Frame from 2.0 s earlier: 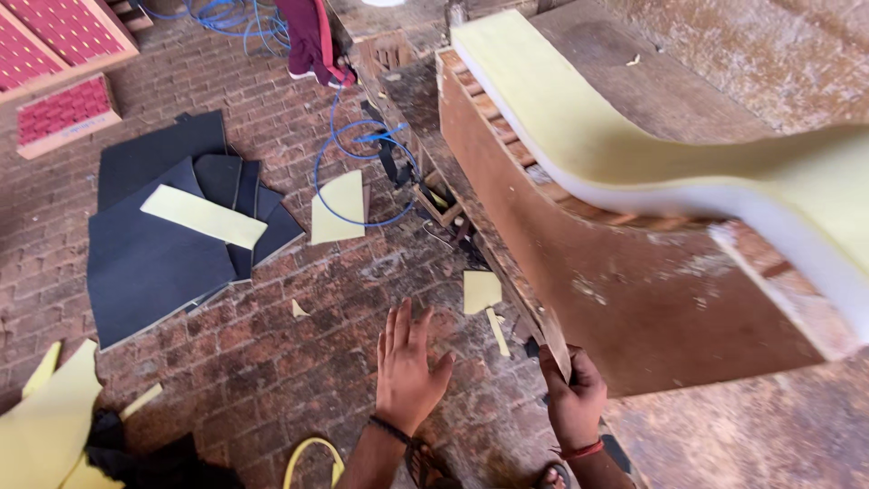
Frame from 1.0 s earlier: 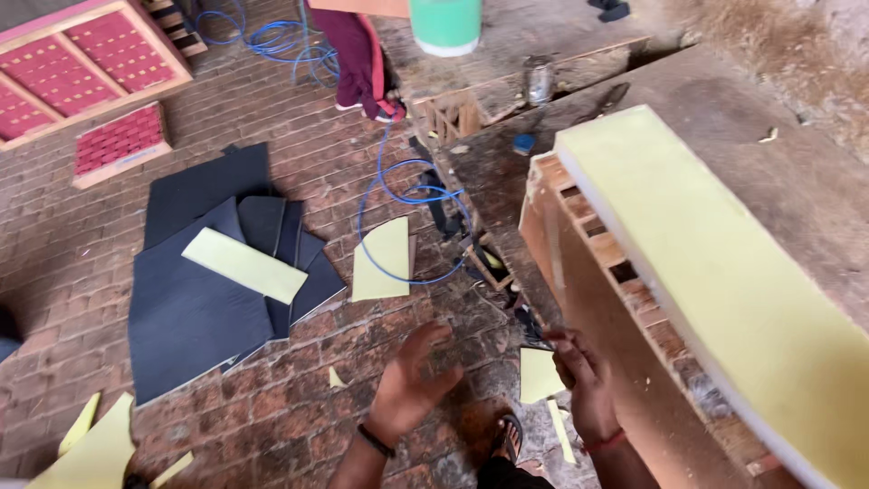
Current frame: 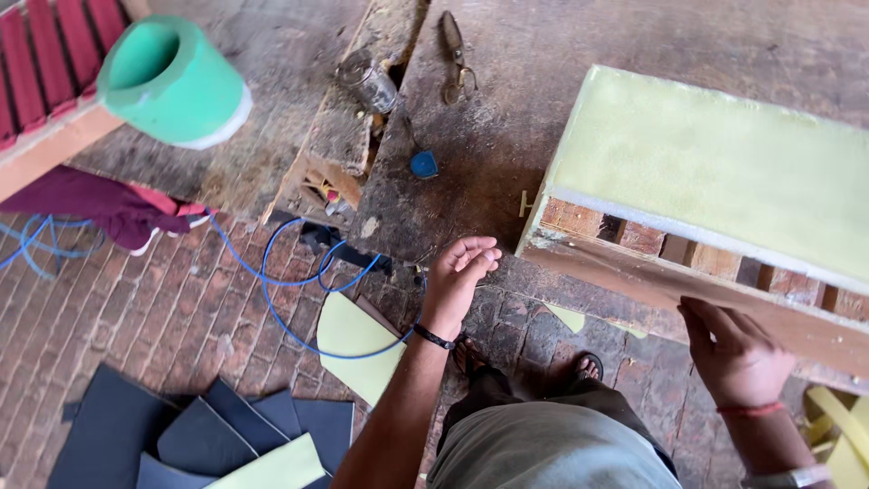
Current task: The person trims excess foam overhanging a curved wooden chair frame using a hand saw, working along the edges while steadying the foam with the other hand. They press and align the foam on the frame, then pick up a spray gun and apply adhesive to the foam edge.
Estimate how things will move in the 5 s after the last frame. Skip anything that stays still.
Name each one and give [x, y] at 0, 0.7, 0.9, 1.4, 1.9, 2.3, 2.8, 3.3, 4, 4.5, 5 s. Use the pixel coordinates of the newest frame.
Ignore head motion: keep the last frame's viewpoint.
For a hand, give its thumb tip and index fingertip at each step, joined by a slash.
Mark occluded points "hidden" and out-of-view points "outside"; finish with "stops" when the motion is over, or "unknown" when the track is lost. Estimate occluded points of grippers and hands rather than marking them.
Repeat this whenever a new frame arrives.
long flat metal saw blade: [562, 242] [544, 260] [503, 258] [470, 170] stops
curved wooden chair frame covered with yellow foam: [726, 217] [726, 217] [726, 217] [726, 217] [726, 217] [726, 217] [726, 217] [726, 217] [726, 217] [726, 217] outside
left hand: [487, 255]/[491, 243] [484, 250]/[485, 235] [480, 253]/[473, 242] [445, 257]/[450, 250] [543, 222]/[552, 205] [645, 409]/[670, 401] outside/[808, 485] outside outside outside outside
right hand: [676, 302]/[682, 295] [587, 318]/[586, 304] [532, 320]/[523, 299] [474, 296]/[465, 296] [570, 363]/[566, 362] outside outside outside outside outside outside

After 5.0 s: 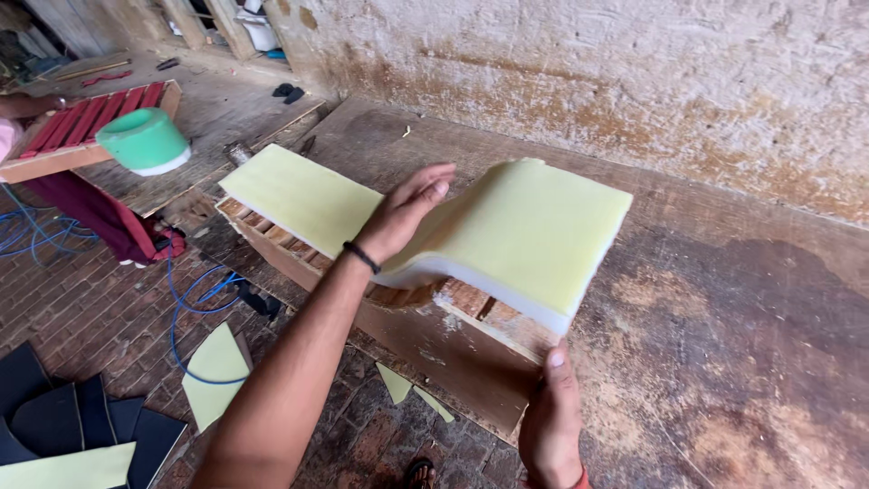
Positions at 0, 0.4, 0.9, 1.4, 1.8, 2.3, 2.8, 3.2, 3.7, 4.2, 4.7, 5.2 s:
curved wooden chair frame covered with yellow foam: [428, 265] [440, 232] [446, 232] [441, 265] [432, 317] [439, 339] [428, 331] [420, 321] stops
left hand: [442, 181]/[452, 163] [442, 169]/[448, 149] [452, 221]/[454, 189] [432, 275]/[426, 230] [368, 326]/[333, 289] [371, 390]/[365, 388] [395, 406]/[402, 399] [373, 362]/[355, 325] [272, 308]/[249, 280] [230, 310]/[239, 301] [199, 348]/[221, 339] [223, 348]/[229, 311]
right hand: [566, 347]/[544, 318] [596, 256]/[563, 239] [630, 286]/[602, 278] [642, 351]/[653, 322] [438, 454]/[536, 447] outside [435, 456]/[457, 432] [398, 356]/[419, 320] [363, 326]/[392, 286] [320, 318]/[357, 283] [263, 333]/[296, 293] [243, 344]/[263, 302]

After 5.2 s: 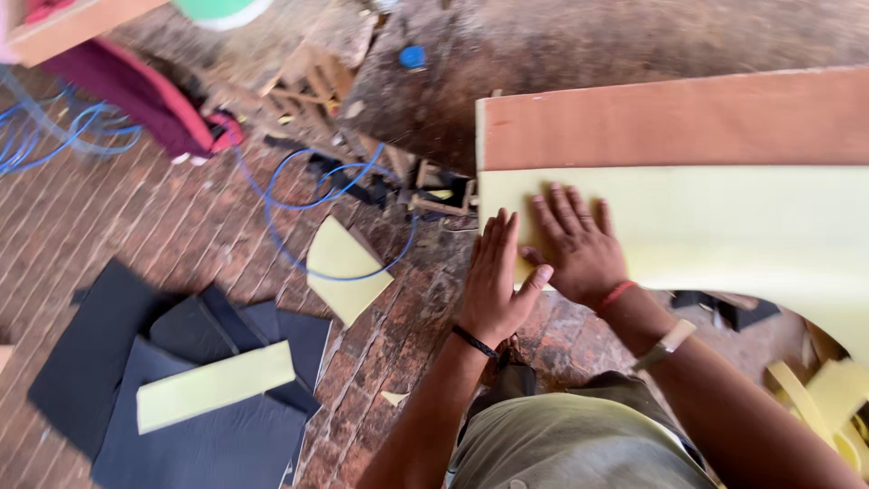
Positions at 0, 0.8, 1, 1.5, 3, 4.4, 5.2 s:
long flat metal saw blade: [436, 63] [436, 63] [436, 63] [436, 63] [440, 74] outside outside
left hand: [544, 266]/[507, 212] [755, 342]/[757, 260] [796, 340]/[802, 260] [859, 301]/outside [430, 121]/[426, 114] outside [859, 307]/outside
right hand: [522, 252]/[535, 193] outside outside outside [543, 194]/[588, 140] outside [831, 382]/[832, 379]

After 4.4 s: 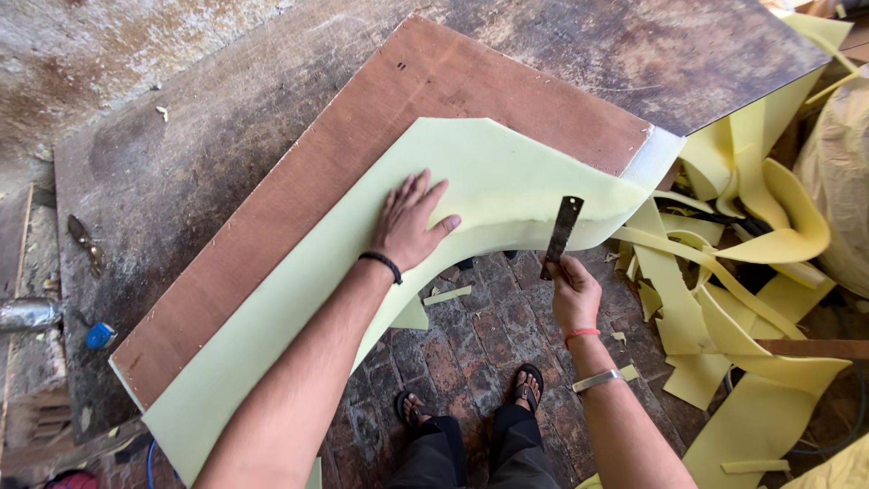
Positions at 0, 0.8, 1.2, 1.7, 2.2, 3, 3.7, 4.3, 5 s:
long flat metal saw blade: [559, 236] [532, 237] [526, 242] [585, 253] [577, 253] [586, 270] [593, 243] [572, 255] [510, 228]
left hand: [460, 218]/[447, 178] [455, 219]/[440, 174] [456, 220]/[442, 172] [455, 221]/[442, 174] [454, 220]/[441, 172] [452, 221]/[439, 175] [452, 221]/[439, 175] [452, 214]/[440, 171] [429, 218]/[424, 180]
right hand: [548, 258]/[548, 251] [524, 257]/[525, 252] [520, 257]/[520, 253] [569, 273]/[565, 268] [566, 269]/[563, 264] [564, 278]/[557, 274] [573, 268]/[567, 265] [546, 278]/[542, 281] [505, 250]/[504, 246]

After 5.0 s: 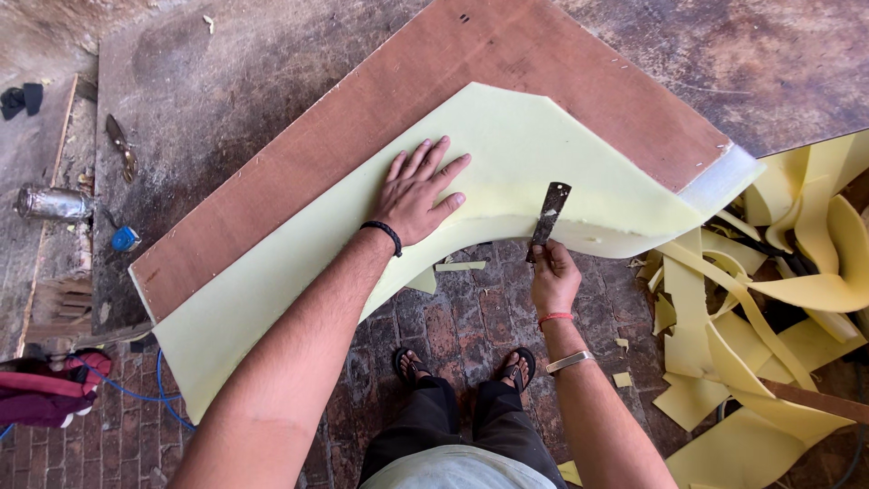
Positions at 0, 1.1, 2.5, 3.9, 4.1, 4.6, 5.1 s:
long flat metal saw blade: [547, 221] [530, 233] [502, 228] [536, 253] [486, 269] [481, 273] [606, 350]
small foam sliver: hidden [535, 222] [514, 225] [538, 241] [473, 275] [478, 293] [516, 349]
left hand: [465, 196]/[468, 154] [468, 197]/[471, 155] [467, 196]/[471, 153] [482, 225]/[472, 187] [469, 259]/[462, 243] [471, 294]/[469, 286] [503, 332]/[518, 341]
right hand: [536, 243]/[536, 239] [519, 248]/[520, 248] [492, 249]/[492, 247] [523, 301]/[518, 296] [507, 312]/[504, 303] [514, 320]/[516, 308] [598, 427]/[609, 413]

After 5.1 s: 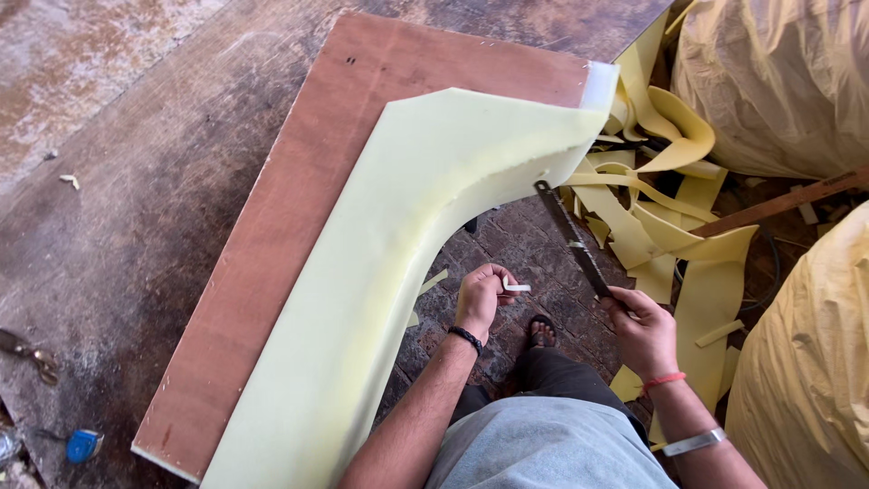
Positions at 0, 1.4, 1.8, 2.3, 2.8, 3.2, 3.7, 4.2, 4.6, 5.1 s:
long flat metal saw blade: [577, 246] [571, 170] [525, 189] [485, 215] [491, 173] [493, 178] [510, 177] [489, 172] [473, 179] [541, 124]
small foam sliver: [516, 288] [543, 191] [528, 189] [469, 216] hidden hidden hidden hidden hidden hidden
left hand: [499, 282]/[514, 280] [542, 200]/[553, 212] [528, 187]/[522, 194] [477, 226]/[480, 236] [455, 246]/[468, 263] [485, 260]/[469, 248] [482, 251]/[441, 221] [387, 227]/[334, 214] [402, 233]/[345, 218] [452, 206]/[401, 176]
right hand: [607, 303]/[607, 289] [625, 210]/[614, 203] [588, 226]/[577, 218] [551, 239]/[538, 229] [543, 204]/[529, 204] [546, 201]/[535, 206] [571, 216]/[553, 198] [549, 212]/[533, 195] [531, 211]/[518, 205] [589, 174]/[579, 173]

